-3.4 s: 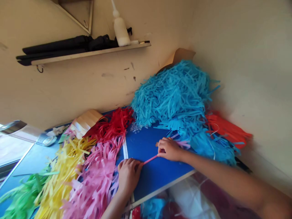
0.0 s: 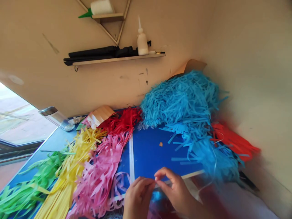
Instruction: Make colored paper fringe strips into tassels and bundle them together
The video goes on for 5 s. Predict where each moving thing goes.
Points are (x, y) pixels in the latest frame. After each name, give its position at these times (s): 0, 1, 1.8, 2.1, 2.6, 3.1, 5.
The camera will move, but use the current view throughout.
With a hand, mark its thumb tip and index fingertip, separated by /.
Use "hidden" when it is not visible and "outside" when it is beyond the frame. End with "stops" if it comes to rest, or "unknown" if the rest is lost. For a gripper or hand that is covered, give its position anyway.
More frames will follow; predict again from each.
pink paper fringe tassel: (155, 183) (156, 186) hidden hidden (173, 183) (176, 187) (161, 190)
right hand: (158, 181)/(155, 179) (159, 182)/(159, 182) (167, 179)/(166, 180) (171, 178)/(170, 180) (175, 181)/(174, 183) (181, 188)/(179, 190) (193, 152)/(192, 157)

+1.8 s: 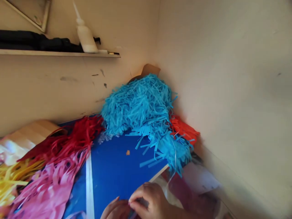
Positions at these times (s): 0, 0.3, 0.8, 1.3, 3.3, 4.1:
pink paper fringe tassel: hidden hidden (136, 203) (137, 209) outside outside
thin white string: (175, 161) (175, 161) (175, 161) (175, 161) (166, 185) (110, 215)
right hand: (129, 203)/(129, 203) (134, 198)/(133, 200) (138, 200)/(136, 204) (143, 207)/(139, 213) (153, 157)/(154, 161) (121, 211)/outside

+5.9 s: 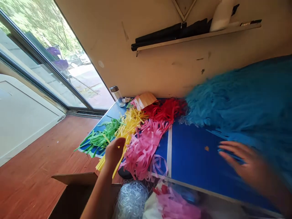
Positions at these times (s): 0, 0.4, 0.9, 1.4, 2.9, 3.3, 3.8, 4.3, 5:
yellow paper fringe tassel: hidden hidden hidden (126, 134) (120, 120) (105, 86) (143, 116) (184, 148) (205, 161)
left hand: (124, 140)/(128, 139) (124, 137)/(120, 131) (131, 130)/(132, 133) (130, 129)/(127, 130) (112, 110)/(112, 112) (93, 65)/(95, 69) (155, 121)/(158, 118) (170, 159)/(180, 154) (199, 169)/(207, 168)
right hand: (223, 152)/(217, 148) (146, 148)/(144, 147) (137, 136)/(135, 133) (134, 135)/(134, 132) (125, 148)/(128, 138) (124, 147)/(128, 139) (151, 147)/(148, 133) (201, 135)/(191, 129) (213, 173)/(219, 167)

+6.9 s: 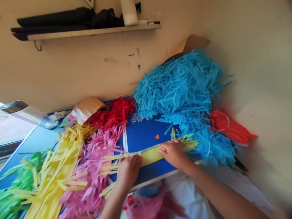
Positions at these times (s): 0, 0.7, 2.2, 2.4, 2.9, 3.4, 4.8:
yellow paper fringe tassel: (150, 156) (150, 155) (149, 151) (149, 151) (150, 149) (149, 147) (153, 150)
left hand: (138, 158)/(140, 161) (139, 154)/(138, 160) (140, 151)/(138, 158) (140, 151)/(138, 158) (139, 150)/(140, 149) (143, 150)/(145, 153) (139, 153)/(145, 153)
right hand: (159, 149)/(161, 153) (158, 146)/(160, 149) (159, 145)/(161, 148) (159, 144)/(161, 147) (159, 141)/(159, 141) (153, 147)/(154, 146) (161, 144)/(161, 145)

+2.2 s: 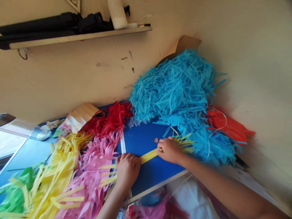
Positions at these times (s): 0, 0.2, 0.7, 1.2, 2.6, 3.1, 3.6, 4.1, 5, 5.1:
left hand: (139, 157)/(138, 165) (139, 157)/(137, 165) (139, 157)/(139, 155) (142, 157)/(144, 159) (139, 160)/(144, 159) (144, 158)/(146, 159) (137, 162)/(140, 162) (139, 164)/(143, 162) (137, 161)/(139, 163) (139, 162)/(145, 159)
right hand: (159, 149)/(161, 152) (159, 148)/(161, 152) (159, 145)/(158, 145) (153, 152)/(154, 151) (161, 148)/(161, 149) (149, 153)/(152, 154) (159, 145)/(159, 147) (156, 152)/(155, 155) (159, 149)/(160, 151) (159, 149)/(159, 150)

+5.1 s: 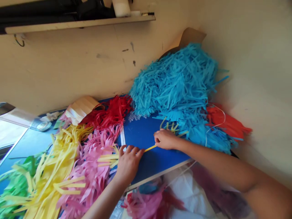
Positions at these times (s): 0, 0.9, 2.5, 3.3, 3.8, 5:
yellow paper fringe tassel: (150, 148) (156, 183) (138, 193) (160, 198) (159, 202) (162, 188)
left hand: (138, 153)/(143, 151) (138, 183)/(145, 177) (136, 180)/(139, 180) (155, 182)/(158, 183) (160, 187)/(157, 183) unknown
right hand: (157, 142)/(158, 144) (145, 183)/(150, 186) (148, 125)/(148, 124) (162, 178)/(161, 179) (162, 183)/(162, 183) (169, 185)/(169, 185)

